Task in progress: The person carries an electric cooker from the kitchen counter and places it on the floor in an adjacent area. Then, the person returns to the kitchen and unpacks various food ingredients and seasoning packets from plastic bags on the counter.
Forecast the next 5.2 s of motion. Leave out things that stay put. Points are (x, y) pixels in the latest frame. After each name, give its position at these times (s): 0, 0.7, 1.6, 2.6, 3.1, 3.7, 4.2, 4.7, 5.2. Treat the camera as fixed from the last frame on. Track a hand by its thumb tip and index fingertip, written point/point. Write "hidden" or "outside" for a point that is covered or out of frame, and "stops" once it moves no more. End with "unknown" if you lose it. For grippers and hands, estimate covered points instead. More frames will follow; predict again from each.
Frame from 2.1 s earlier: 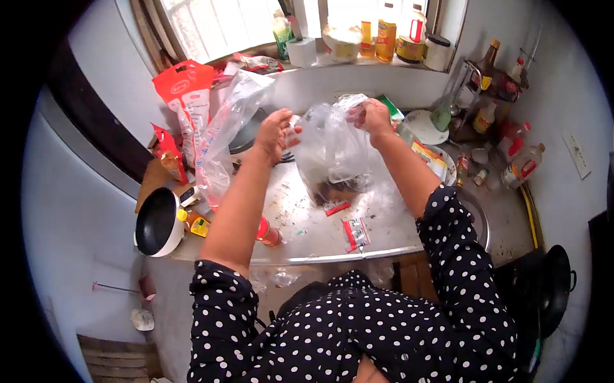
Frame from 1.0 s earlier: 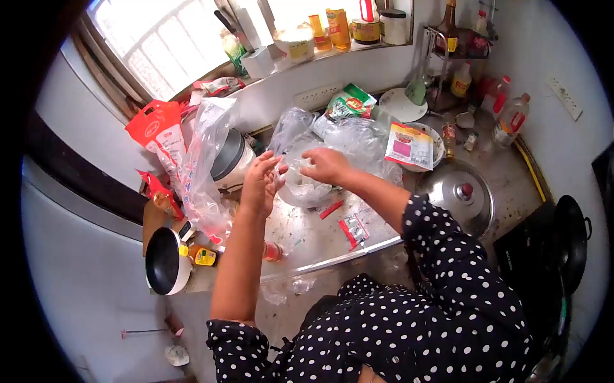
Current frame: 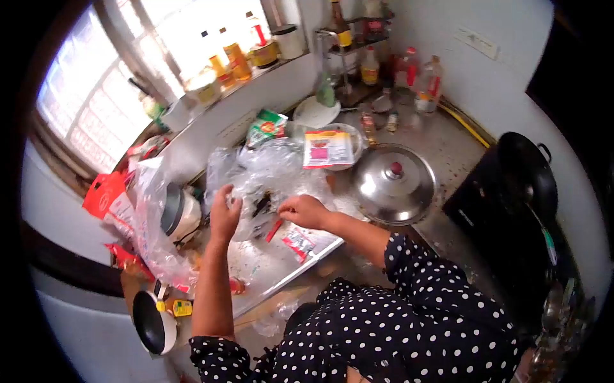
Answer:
clear plastic bag with dark scraps: (251, 204) (256, 245) hidden hidden hidden hidden hidden hidden hidden
left hand: (239, 206)/(232, 192) (329, 274)/(334, 256) outside outside unknown
right hand: (283, 216)/(281, 214) (414, 355)/(415, 351) outside unknown

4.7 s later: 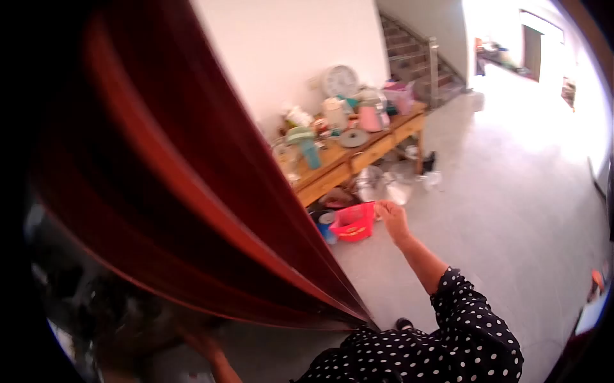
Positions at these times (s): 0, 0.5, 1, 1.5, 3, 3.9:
left hand: (205, 312)/(190, 304) (182, 355)/(148, 314) (177, 353)/(154, 319) (187, 350)/(158, 324) outside outside
right hand: (377, 200)/(375, 201) (265, 144)/(266, 134) (224, 114)/(232, 111) (219, 109)/(226, 106) (300, 344)/(305, 341) (183, 368)/(185, 368)

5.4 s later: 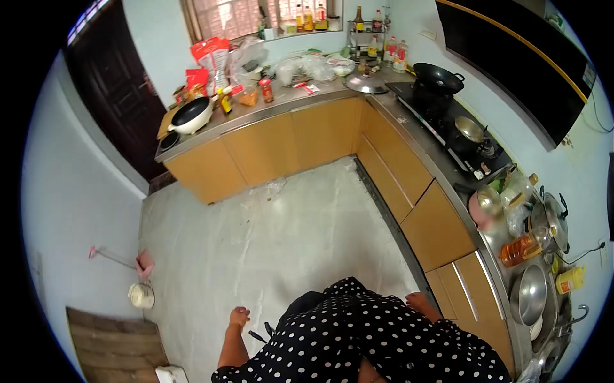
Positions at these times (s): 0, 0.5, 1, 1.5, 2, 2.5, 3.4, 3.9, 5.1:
yellow and white food packet: (338, 62) (338, 62) (338, 62) (338, 62) (338, 62) (338, 62) (338, 61) (303, 57) (282, 66)
crumpled empty clear plastic bag: (319, 70) (319, 70) (319, 70) (319, 70) (315, 59) (316, 38) (316, 38) (316, 38) (299, 48)
left hand: (249, 312)/(247, 311) (257, 252)/(257, 248) (244, 156)/(243, 156) (266, 66)/(266, 63) (291, 64)/(288, 59) (289, 52)/(289, 53) (295, 55)/(290, 55) (292, 53)/(286, 54) (288, 57)/(278, 56)
right hand: (404, 299)/(404, 299) (381, 206)/(383, 208) (338, 114)/(339, 115) (323, 74)/(328, 73) (318, 70)/(320, 71) (296, 62)/(295, 62) (336, 64)/(333, 67) (304, 62)/(304, 64) (300, 60)/(299, 56)

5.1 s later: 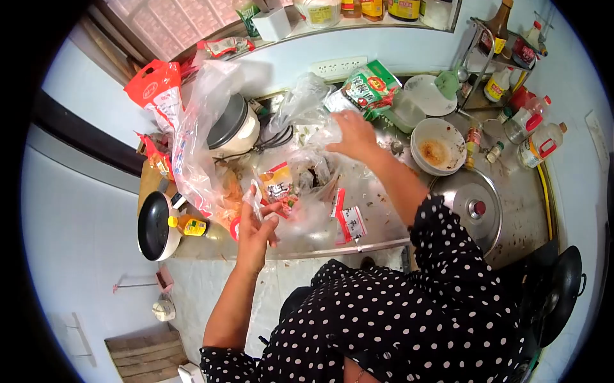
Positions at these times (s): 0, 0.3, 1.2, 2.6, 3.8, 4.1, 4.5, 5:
clear plastic bag with dark scraps: (302, 193) (293, 194) (281, 196) (269, 218) (266, 215) (266, 214) (256, 227) (261, 235)
crumpled empty clear plastic bag: (324, 139) (317, 142) (275, 216) (249, 201) (248, 229) (242, 231) (248, 228) hidden
left hand: (275, 220)/(253, 189) (275, 224)/(251, 191) (276, 239)/(256, 198) (154, 281)/(168, 240) (252, 238)/(250, 232) (255, 238)/(250, 233) (255, 243)/(255, 240) (278, 253)/(275, 235)
right hand: (333, 147)/(333, 127) (340, 141)/(333, 136) (288, 220)/(277, 215) (300, 194)/(292, 193) (274, 227)/(266, 222) (264, 230)/(256, 222) (266, 232)/(259, 228) (285, 223)/(282, 216)

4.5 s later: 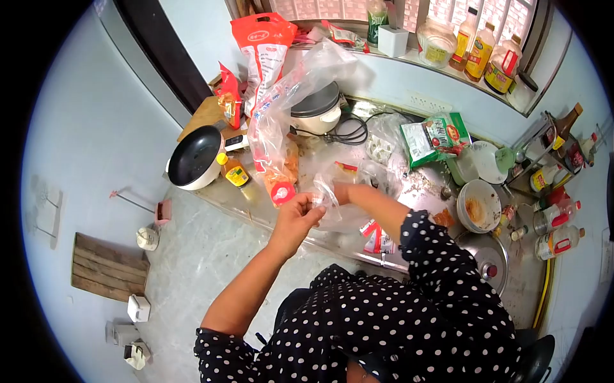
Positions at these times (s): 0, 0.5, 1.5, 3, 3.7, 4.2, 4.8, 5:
clear plastic bag with dark scraps: (345, 191) (340, 201) (344, 197) (359, 185) (361, 184) (348, 184) (345, 185) (341, 181)
small orange sauce packet: (443, 219) (443, 219) (443, 219) (443, 219) hidden hidden (411, 167) (358, 152)
left hand: (324, 208)/(324, 206) (336, 227)/(339, 211) (313, 207)/(314, 199) (333, 166)/(331, 145) (346, 181)/(341, 160) (333, 187)/(326, 167) (325, 190)/(323, 172) (325, 189)/(322, 168)
right hand: (320, 208)/(313, 202) (334, 210)/(332, 203) (383, 231)/(386, 224) (328, 167)/(327, 159) (441, 218)/(446, 214) (440, 217)/(443, 212) (418, 171)/(416, 157) (366, 162)/(361, 149)

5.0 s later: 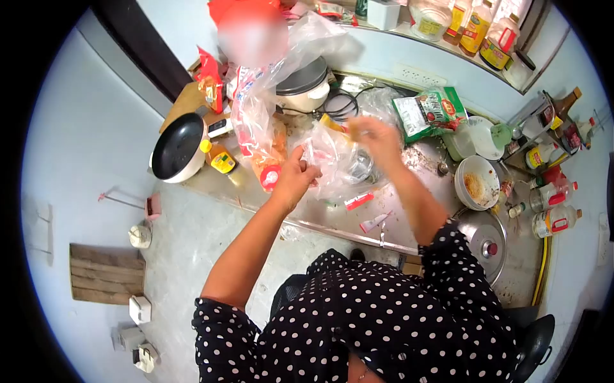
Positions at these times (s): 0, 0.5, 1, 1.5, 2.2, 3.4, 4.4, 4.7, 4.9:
clear plastic bag with dark scraps: (336, 161) (351, 166) (344, 161) (355, 157) (351, 148) (356, 145) (370, 144) (369, 146) (363, 148)
small orange sauce packet: (353, 129) hidden hidden hidden hidden (344, 150) hidden hidden hidden
green and white seasoning bag: (430, 113) (430, 113) (430, 113) (430, 113) (430, 113) (430, 113) (418, 99) (445, 69) (457, 64)
clear bag with white pieces: (377, 105) (377, 105) (377, 105) (377, 105) (386, 103) (396, 90) (445, 82) stops
left hand: (319, 170)/(314, 148) (330, 163)/(321, 135) (343, 170)/(334, 146) (348, 181)/(338, 149) (346, 169)/(335, 141) (334, 151)/(321, 130) (344, 149)/(342, 138) (340, 150)/(336, 134) (334, 151)/(329, 144)
right hand: (361, 139)/(356, 126) (340, 170)/(337, 164) (383, 164)/(392, 153) (402, 139)/(403, 138) (388, 101)/(390, 103) (394, 91)/(394, 93) (430, 84)/(431, 81) (449, 49)/(448, 43) (462, 45)/(462, 41)

